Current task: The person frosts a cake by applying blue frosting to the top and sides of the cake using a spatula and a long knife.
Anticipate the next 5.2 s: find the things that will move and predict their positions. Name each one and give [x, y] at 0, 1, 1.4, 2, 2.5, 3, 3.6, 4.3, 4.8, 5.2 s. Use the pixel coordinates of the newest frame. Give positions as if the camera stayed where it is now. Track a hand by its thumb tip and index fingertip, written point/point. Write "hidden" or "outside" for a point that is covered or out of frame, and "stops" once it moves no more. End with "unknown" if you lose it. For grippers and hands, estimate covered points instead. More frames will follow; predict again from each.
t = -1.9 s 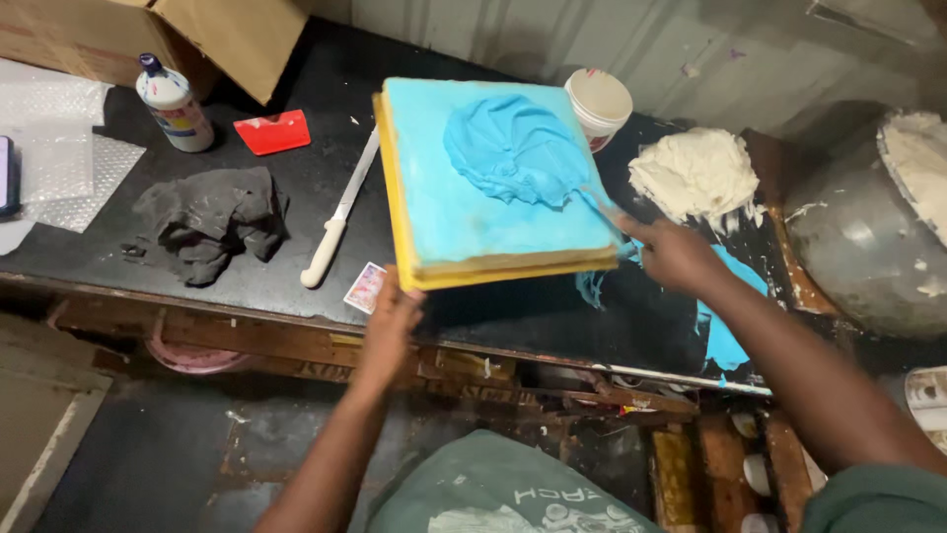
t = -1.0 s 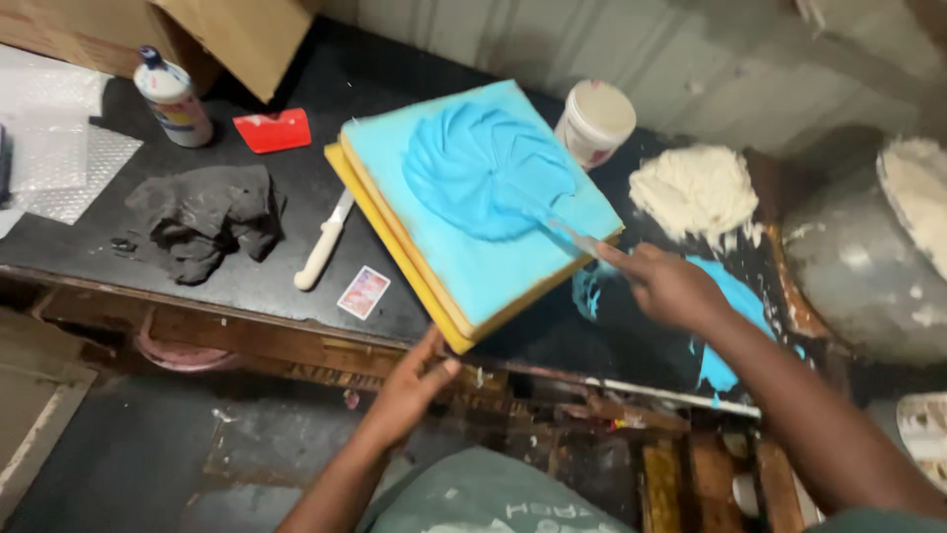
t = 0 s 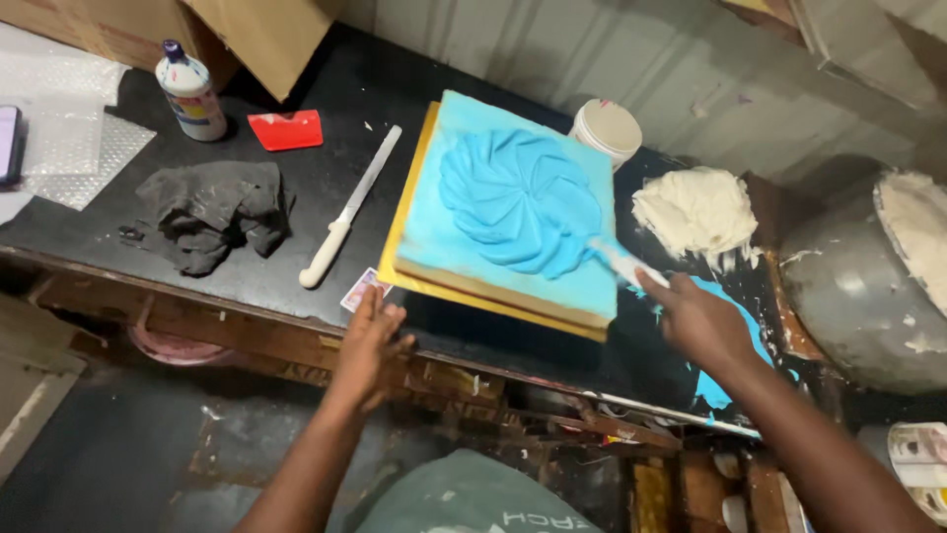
square blue-frosted cake on yellow board: [511, 207] [502, 193] [491, 205] [489, 204] [493, 210] [498, 227] [508, 225] [498, 215] [491, 216] [482, 218]
long metal icing spatula: [621, 262] [630, 254] [626, 258] [624, 267] [613, 285] [647, 282] [653, 288] [643, 294] [642, 288] [661, 264]
left hand: [389, 309]/[374, 288] [405, 286]/[390, 262] [481, 363]/[460, 315] [400, 308]/[383, 282] [417, 328]/[394, 311] [471, 378]/[456, 335] [435, 330]/[447, 314] [490, 344]/[498, 340] [495, 348]/[504, 345] [495, 349]/[503, 346]
right hand: [676, 319]/[640, 275] [684, 308]/[645, 270] [681, 321]/[645, 276] [672, 312]/[638, 276] [673, 337]/[630, 299] [695, 338]/[664, 298] [700, 347]/[665, 305] [676, 351]/[653, 307] [669, 343]/[652, 297] [685, 314]/[687, 310]

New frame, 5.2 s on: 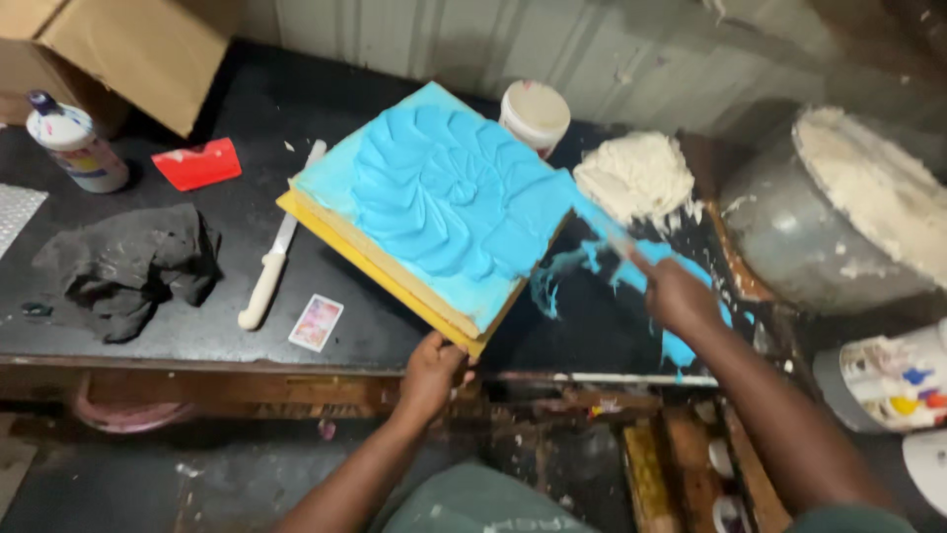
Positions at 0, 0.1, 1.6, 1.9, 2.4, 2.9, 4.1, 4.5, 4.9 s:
square blue-frosted cake on yellow board: [435, 210] [440, 211] [449, 215] [446, 210] [453, 212] [458, 208] [441, 199] stops
long metal icing spatula: [616, 237] [594, 260] [616, 231] [582, 258] [584, 266] [558, 243] [610, 263] [627, 257] [609, 270]
left hand: [464, 342]/[471, 337] [463, 343]/[470, 338] [458, 345]/[466, 337] [465, 343]/[472, 337] [454, 343]/[464, 335] [478, 350]/[484, 334] [442, 337]/[455, 334] [446, 336]/[458, 339] [450, 339]/[462, 340]
right hand: [643, 283]/[644, 279] [629, 311]/[605, 274] [657, 286]/[633, 248] [631, 303]/[596, 263] [619, 298]/[631, 289] [604, 273]/[578, 249] [671, 316]/[632, 271] [670, 326]/[638, 283] [641, 321]/[628, 281]

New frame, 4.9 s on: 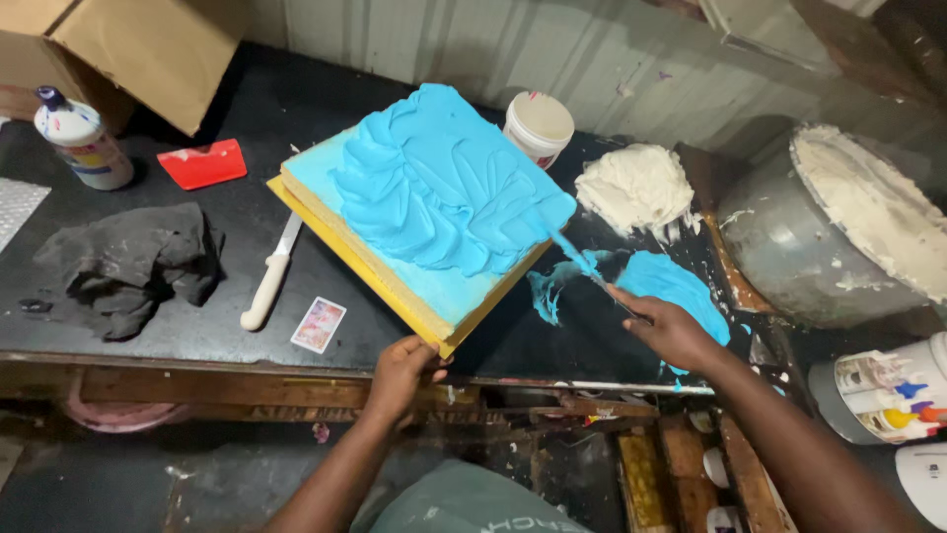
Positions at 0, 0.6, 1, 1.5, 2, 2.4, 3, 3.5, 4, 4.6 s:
long metal icing spatula: [590, 271] [565, 297] [535, 359] [574, 241] [535, 242] [542, 203] [542, 296] [601, 294] [599, 280] [552, 315]
left hand: [434, 345]/[447, 346] [434, 345]/[446, 346] [438, 347]/[450, 350] [433, 339]/[446, 344] [430, 340]/[443, 343] [405, 329]/[419, 327] [406, 324]/[420, 316] [396, 349]/[411, 348] [434, 359]/[447, 357] [442, 357]/[455, 356]
right hand: [623, 321]/[609, 281] [619, 357]/[603, 355] [583, 399]/[545, 359] [613, 287]/[589, 250] [565, 284]/[533, 249] [577, 241]/[543, 203] [595, 346]/[566, 303] [633, 348]/[619, 305] [641, 338]/[618, 299] [602, 363]/[574, 327]

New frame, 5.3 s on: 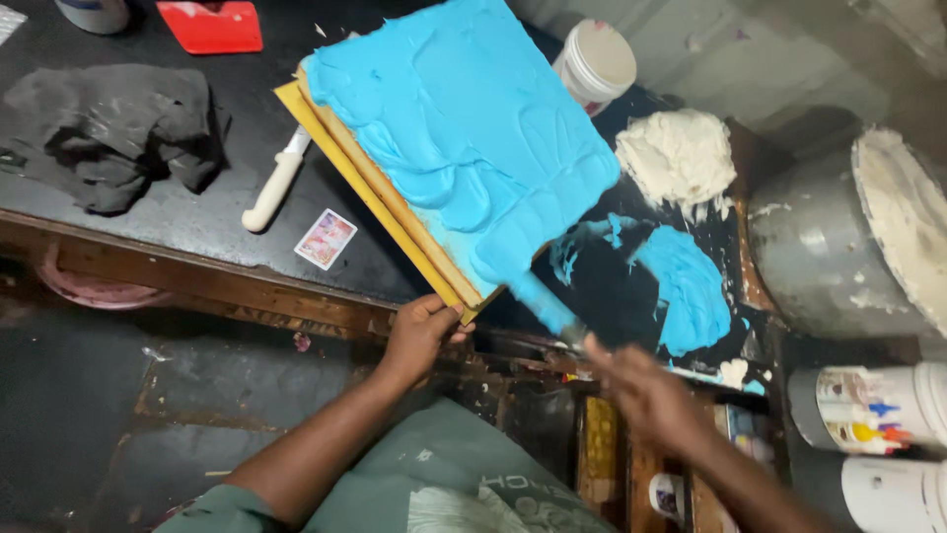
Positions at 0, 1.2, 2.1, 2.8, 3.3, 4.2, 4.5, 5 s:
square blue-frosted cake on yellow board: [451, 142] [456, 139] [453, 137] [468, 140] [465, 147] [471, 151] [476, 155] [467, 149]
long metal icing spatula: [565, 326] [541, 269] [514, 249] [636, 254] [633, 244] [654, 240] [645, 246] [594, 267]
left hand: [459, 304]/[471, 304] [461, 302]/[473, 303] [460, 303]/[465, 299] [429, 289]/[440, 281] [440, 296]/[451, 290] [441, 299]/[451, 291] [440, 299]/[450, 290] [448, 301]/[457, 294]
right hand: [609, 382]/[580, 349] [587, 335]/[568, 288] [559, 308]/[534, 256] [668, 312]/[669, 300] [670, 309]/[653, 269] [681, 302]/[660, 260] [669, 304]/[656, 260] [631, 332]/[615, 288]

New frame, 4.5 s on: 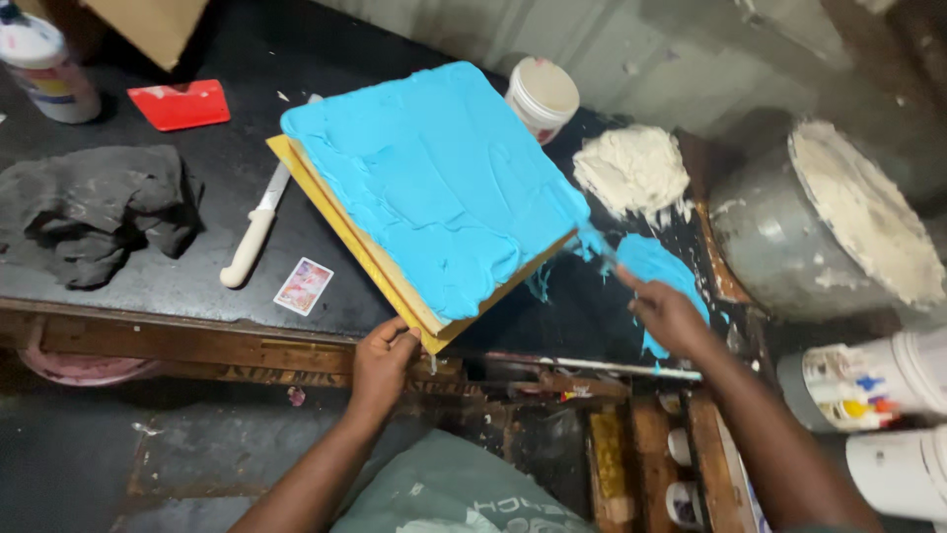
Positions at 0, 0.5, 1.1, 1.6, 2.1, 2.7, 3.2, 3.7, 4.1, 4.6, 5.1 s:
square blue-frosted cake on yellow board: [432, 191] [423, 186] [417, 191] [415, 195] [415, 200] [429, 184] [434, 181] [430, 185] [448, 182] [438, 170] [440, 176]
long metal icing spatula: [604, 255] [558, 281] [527, 349] [560, 281] [517, 345] [593, 208] [608, 204] [549, 222] [550, 296] [599, 235] [551, 230]
left hand: [415, 331]/[425, 322] [424, 332]/[432, 324] [435, 337]/[443, 334] [435, 341]/[442, 337] [443, 345]/[449, 339] [428, 337]/[433, 329] [406, 327]/[411, 316] [416, 328]/[423, 319] [423, 310]/[415, 287] [371, 306]/[385, 292] [389, 316]/[379, 280]
right hand: [634, 305]/[615, 267] [602, 337]/[580, 298] [571, 416]/[551, 368] [591, 332]/[585, 299] [563, 400]/[525, 357] [635, 268]/[607, 230] [626, 271]/[624, 231] [582, 278]/[569, 235] [598, 354]/[579, 312] [621, 299]/[618, 254] [580, 294]/[569, 247]

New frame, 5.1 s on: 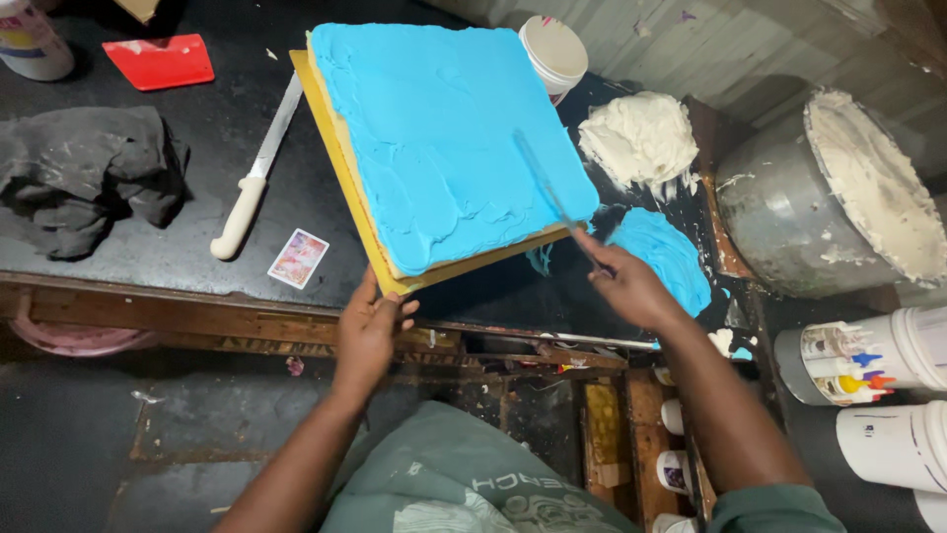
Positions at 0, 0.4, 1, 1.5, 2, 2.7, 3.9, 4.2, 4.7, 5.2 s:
square blue-frosted cake on yellow board: [447, 151] [440, 150] [430, 129] [436, 134] [419, 135] [432, 138] [422, 129] [417, 120] [407, 120] [409, 124]
long metal icing spatula: [559, 210] [487, 289] [602, 205] [561, 200] [525, 295] [586, 217] [550, 213] [594, 169] [564, 134] [480, 154]
left hand: [392, 295]/[383, 257] [456, 329]/[432, 288] [364, 271]/[358, 237] [376, 276]/[367, 238] [430, 306]/[416, 266] [357, 285]/[346, 250] [334, 272]/[319, 238] [248, 159]/[254, 136] [234, 133]/[249, 116] [226, 121]/[243, 105]
right hand: [588, 276]/[578, 228] [545, 357]/[521, 307] [616, 274]/[616, 227] [596, 279]/[583, 227] [572, 351]/[555, 285] [608, 286]/[602, 238] [581, 287]/[572, 236] [605, 238]/[606, 190] [587, 197]/[576, 153] [541, 209]/[504, 167]

